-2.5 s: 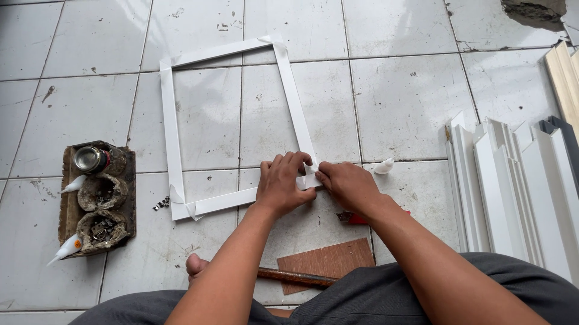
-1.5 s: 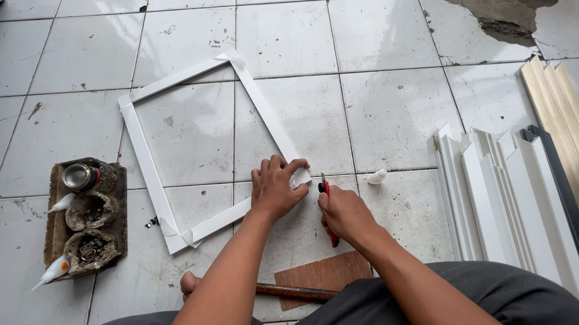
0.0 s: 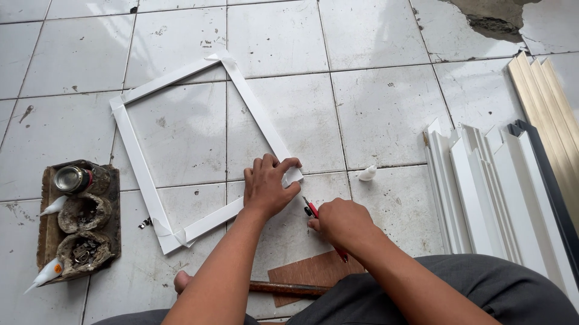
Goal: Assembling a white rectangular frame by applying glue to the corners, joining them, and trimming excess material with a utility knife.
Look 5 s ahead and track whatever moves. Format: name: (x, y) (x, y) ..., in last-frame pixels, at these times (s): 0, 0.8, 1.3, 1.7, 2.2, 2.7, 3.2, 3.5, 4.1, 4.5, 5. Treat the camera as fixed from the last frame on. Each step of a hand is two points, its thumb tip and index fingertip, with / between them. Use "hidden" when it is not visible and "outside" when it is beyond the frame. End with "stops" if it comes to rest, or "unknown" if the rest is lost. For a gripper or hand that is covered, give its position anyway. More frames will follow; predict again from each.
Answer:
white rectangular frame: (201, 152) (199, 146) (204, 145) (204, 145) (203, 145) (204, 145) (204, 145) (202, 146) (199, 150) (198, 149) (206, 140)
red utility knife: (326, 227) (349, 236) stops
small white glue bottle: (367, 173) (323, 169) (318, 179) (316, 179) (316, 179) (315, 180) (315, 180) (327, 172) (359, 157) stops
right hand: (317, 219)/(330, 219) (320, 179)/(318, 168) (322, 184)/(319, 172) (322, 184)/(318, 172) (322, 185)/(317, 173) (321, 185)/(318, 174) (320, 186)/(317, 175) (329, 178)/(324, 166) (353, 166)/(364, 148) (323, 182)/(321, 160) (302, 190)/(301, 164)

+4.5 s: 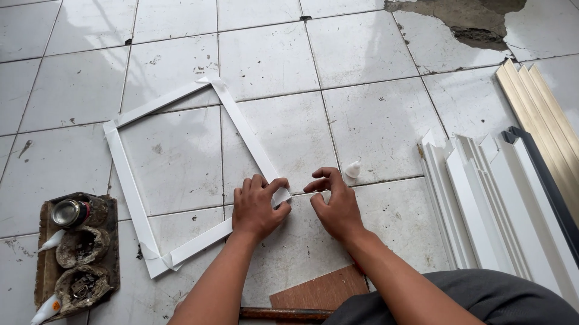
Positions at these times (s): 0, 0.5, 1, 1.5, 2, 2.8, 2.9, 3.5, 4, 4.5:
white rectangular frame: (193, 173) (200, 163) (209, 154) (207, 158) (213, 160) (244, 182) (245, 182) (239, 174) (303, 77) (336, 93)
left hand: (283, 203)/(286, 184) (285, 206)/(288, 188) (284, 211)/(290, 192) (289, 208)/(288, 193) (240, 226)/(253, 207) (259, 250)/(244, 242) (276, 244)/(248, 237) (278, 242)/(242, 231) (275, 235)/(240, 200) (273, 238)/(237, 199)
right hand: (318, 200)/(315, 178) (298, 208)/(296, 182) (318, 194)/(304, 180) (344, 185)/(340, 206) (337, 213)/(327, 220) (299, 227)/(300, 228) (300, 231)/(300, 230) (290, 230)/(295, 219) (297, 229)/(307, 208) (295, 238)/(307, 234)

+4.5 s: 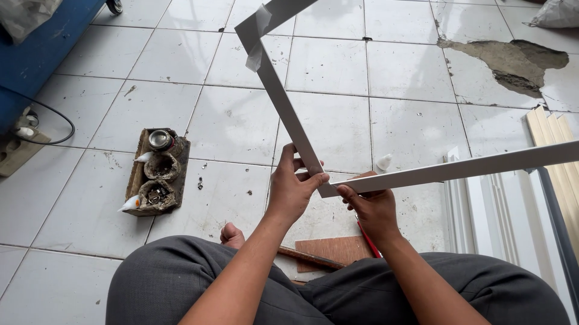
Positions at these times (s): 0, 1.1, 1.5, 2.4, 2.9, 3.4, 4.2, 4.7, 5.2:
white rectangular frame: (398, 81) (402, 114) (406, 134) (409, 134) (386, 144) (371, 147) stops
small white glue bottle: (384, 163) (384, 163) (384, 163) (384, 163) (369, 148) (356, 171) (354, 166) (351, 169) (350, 170)
left hand: (327, 176)/(304, 146) (333, 189)/(329, 172) (336, 196)/(335, 177) (329, 191)/(329, 175) (322, 183)/(321, 168) stops
right hand: (338, 188)/(346, 189) (333, 193)/(344, 188) (339, 195)/(348, 196) (401, 169)/(411, 158) (366, 147)/(360, 147) (350, 181)/(339, 169) (346, 174)/(337, 161) (342, 179)/(333, 165) (343, 180)/(334, 167)

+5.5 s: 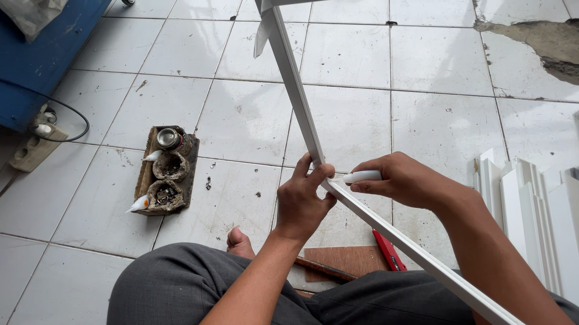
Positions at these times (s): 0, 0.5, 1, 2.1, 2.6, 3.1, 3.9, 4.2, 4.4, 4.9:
white rectangular frame: (387, 149) (397, 153) (425, 129) (421, 114) (419, 67) (377, 86) (379, 93) (424, 82) (409, 69) (279, 91)
small white glue bottle: (364, 176) (396, 162) (418, 170) hidden hidden hidden hidden hidden hidden (416, 171)
left hand: (332, 189)/(332, 176) (332, 191)/(331, 179) (327, 192)/(324, 176) (324, 189)/(321, 172) (343, 176)/(300, 144) (328, 166)/(321, 174) (329, 169)/(324, 178) (333, 167)/(307, 155) (368, 180)/(357, 159) (319, 167)/(305, 153)
right hand: (356, 188)/(347, 173) (379, 159)/(375, 157) (411, 176)/(417, 164) (399, 193)/(399, 169) (375, 182)/(362, 170) (382, 166)/(368, 167) (379, 169)/(368, 170) (391, 159)/(385, 156) (382, 162)/(378, 158) (357, 175)/(356, 152)

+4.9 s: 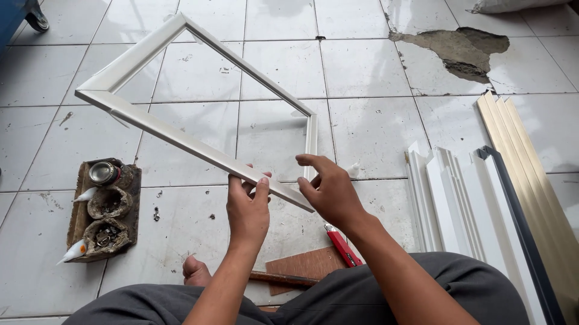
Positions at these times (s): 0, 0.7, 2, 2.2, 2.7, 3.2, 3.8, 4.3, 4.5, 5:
white rectangular frame: (213, 110) (217, 128) (219, 135) stops
small white glue bottle: (353, 170) (326, 191) (320, 204) (320, 204) (320, 204) (322, 205) (338, 186) (356, 170) stops
left hand: (263, 179)/(250, 166) (246, 184)/(234, 172) stops
right hand: (301, 181)/(298, 159) (315, 199)/(319, 198) (308, 216)/(316, 212) (308, 214)/(316, 210) (307, 214)/(315, 211) (311, 218)/(320, 214) (322, 190)/(340, 209) (353, 176)/(355, 164) (350, 178)/(353, 167) (367, 183)/(382, 163)

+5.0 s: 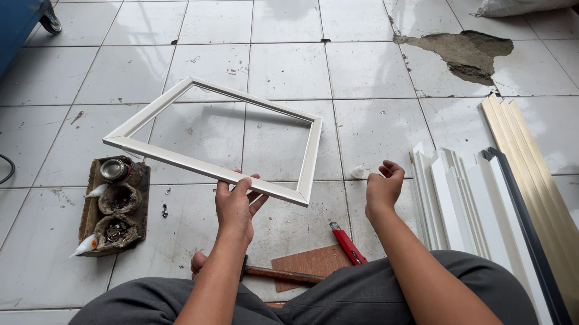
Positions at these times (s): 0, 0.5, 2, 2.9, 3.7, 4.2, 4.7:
white rectangular frame: (228, 137) (232, 136) (301, 126) (302, 147) (291, 145) (292, 132) (260, 139)
left hand: (250, 180)/(238, 172) (255, 181)/(244, 173) (259, 181)/(246, 184) (259, 161)/(272, 160) (224, 170)/(236, 177) (294, 183)/(296, 165) (188, 170)/(219, 166)
right hand: (371, 183)/(386, 164) (297, 186)/(314, 185) (325, 163)/(314, 172) (284, 181)/(297, 194) (371, 144)/(354, 144) (298, 172)/(296, 167) (349, 177)/(322, 175)

